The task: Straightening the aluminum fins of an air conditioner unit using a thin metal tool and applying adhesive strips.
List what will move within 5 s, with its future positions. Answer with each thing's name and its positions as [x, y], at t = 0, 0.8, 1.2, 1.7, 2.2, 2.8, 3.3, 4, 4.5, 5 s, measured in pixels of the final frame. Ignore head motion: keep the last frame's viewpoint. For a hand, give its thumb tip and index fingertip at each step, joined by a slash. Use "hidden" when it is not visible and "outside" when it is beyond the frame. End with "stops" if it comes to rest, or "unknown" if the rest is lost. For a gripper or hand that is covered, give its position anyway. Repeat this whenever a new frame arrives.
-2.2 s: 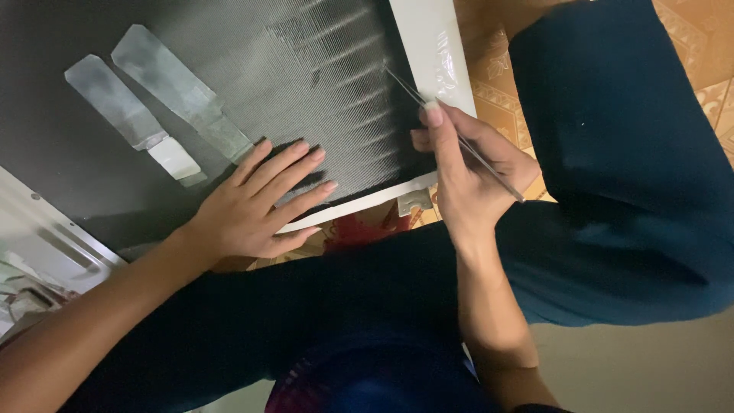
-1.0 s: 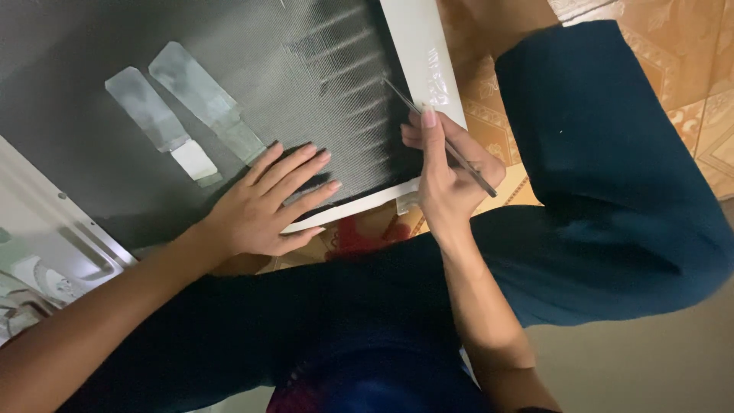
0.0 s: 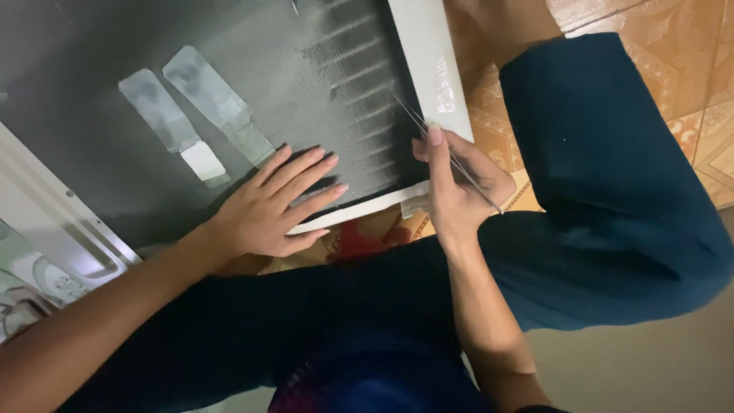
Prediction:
metal tweezers: [447, 153] [448, 152] [447, 147] [441, 151] [449, 154] [446, 152] [447, 145] [446, 138] [446, 147] [442, 148]
right hand: [432, 132]/[430, 134] [436, 133]/[434, 133] [435, 126]/[429, 127] [425, 127]/[416, 129] [433, 132]/[429, 135] [432, 132]/[429, 131] [430, 123]/[425, 123] [437, 114]/[429, 110] [429, 124]/[426, 127] [425, 124]/[421, 127]

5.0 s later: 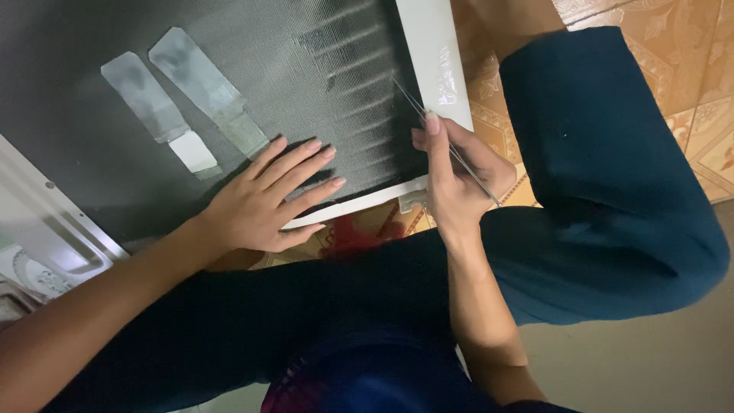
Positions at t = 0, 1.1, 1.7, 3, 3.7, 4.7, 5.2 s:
metal tweezers: [446, 142] [445, 140] [382, 168] [367, 170] [367, 169] [364, 170] [357, 169]
right hand: [430, 118]/[426, 120] [424, 130]/[437, 114] [362, 148]/[366, 142] [352, 149]/[351, 144] [354, 149]/[350, 141] [350, 149]/[347, 140] [346, 147]/[340, 136]

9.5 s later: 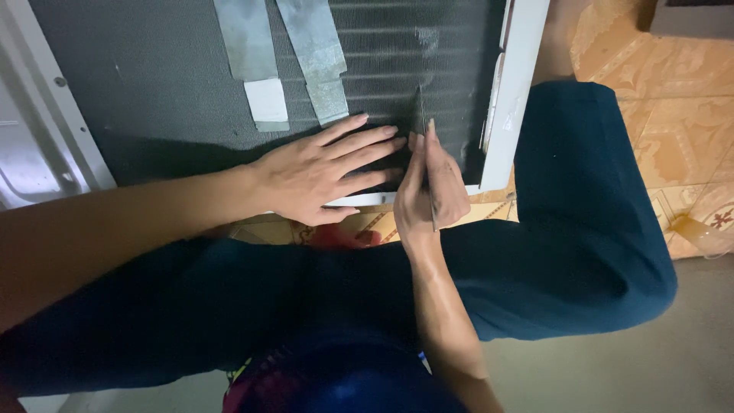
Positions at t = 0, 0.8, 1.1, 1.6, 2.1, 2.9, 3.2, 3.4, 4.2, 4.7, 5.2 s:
metal tweezers: [427, 158] [431, 149] [435, 141] [433, 138] [438, 149] [438, 143] [440, 131] [445, 125] [455, 116] [6, 146] outside
left hand: [357, 209]/[383, 174] [359, 209]/[382, 173] [357, 209]/[383, 173] [358, 209]/[384, 173] [357, 212]/[382, 176] [359, 210]/[389, 170] [363, 212]/[384, 171] [365, 211]/[386, 173] [368, 191]/[382, 161] [203, 75]/[207, 75] outside
right hand: [422, 137]/[427, 128] [421, 124]/[426, 113] [425, 116]/[431, 104] [425, 111]/[431, 96] [429, 106]/[437, 93] [424, 100]/[438, 90] [422, 98]/[437, 86] [422, 95]/[439, 83] [425, 163]/[456, 90] [332, 108]/[352, 99] [346, 76]/[390, 70]

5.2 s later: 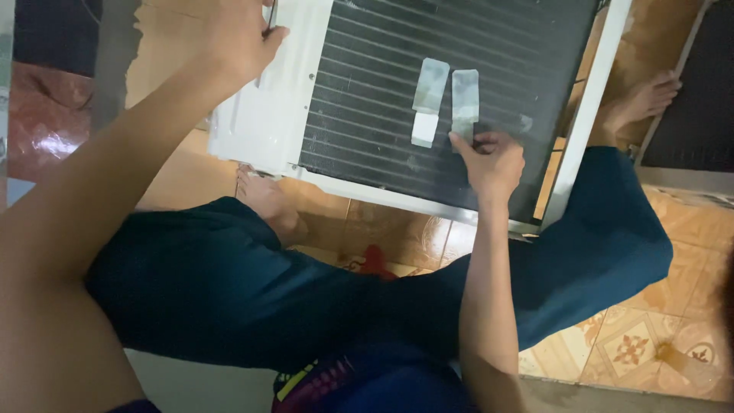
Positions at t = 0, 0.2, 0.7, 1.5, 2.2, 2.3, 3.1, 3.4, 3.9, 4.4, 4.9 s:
metal tweezers: [266, 40] [273, 40] [287, 49] stops
metal strip with white label: [429, 102] [429, 102] [429, 102] [440, 106] [469, 66] [489, 88] [525, 147] [505, 129] [483, 139] [433, 96] [496, 119]
long plain gray metal strip: [464, 108] [465, 109] [525, 134] [593, 192] [635, 269] [641, 273] [603, 276] [582, 314] [678, 320] [722, 182] [625, 149]
left hand: [280, 29]/[269, 12] [291, 32]/[268, 3] [413, 146]/[437, 76] [428, 145]/[450, 90] [441, 91]/[466, 79] [455, 92]/[478, 71] [502, 98]/[513, 77] [488, 63]/[495, 63] [479, 84]/[477, 85] [394, 57]/[414, 49] [479, 114]/[476, 94]
right hand: [453, 140]/[478, 144] [452, 138]/[472, 147] [539, 153]/[528, 165] [594, 213]/[578, 217] [617, 276]/[612, 250] [624, 282]/[617, 247] [597, 271]/[591, 268] [598, 267]/[596, 258] [704, 273]/[677, 254] [674, 151]/[686, 146] [587, 135]/[575, 129]

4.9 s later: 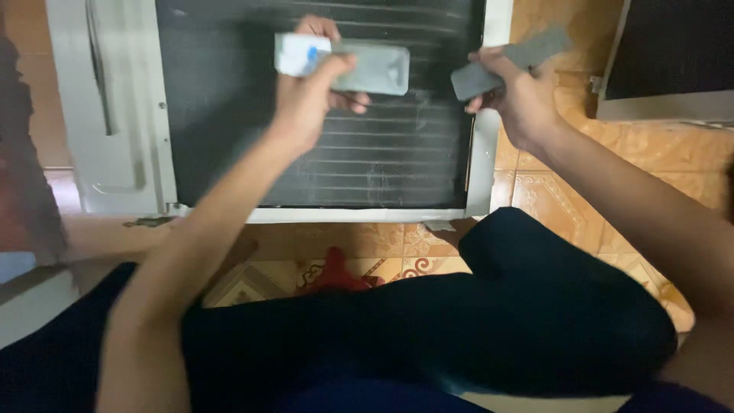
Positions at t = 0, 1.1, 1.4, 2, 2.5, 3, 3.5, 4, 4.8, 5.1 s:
metal strip with white label: [342, 64] [382, 67] [383, 67] [388, 74] stops
long plain gray metal strip: [510, 63] [502, 65] [501, 67] [497, 68] [471, 81] [473, 92] [470, 96] [465, 95] [462, 94] [457, 87]
left hand: [351, 62]/[341, 40] [399, 76]/[396, 52] [401, 76]/[398, 52] [405, 80]/[402, 54] stops
right hand: [489, 56]/[480, 53] [473, 78]/[473, 53] [474, 78]/[473, 54] [469, 81]/[469, 56] [440, 89]/[447, 68] [442, 96]/[448, 82] [440, 103]/[446, 88] [437, 101]/[443, 83] [433, 97]/[439, 80] [427, 86]/[431, 72]

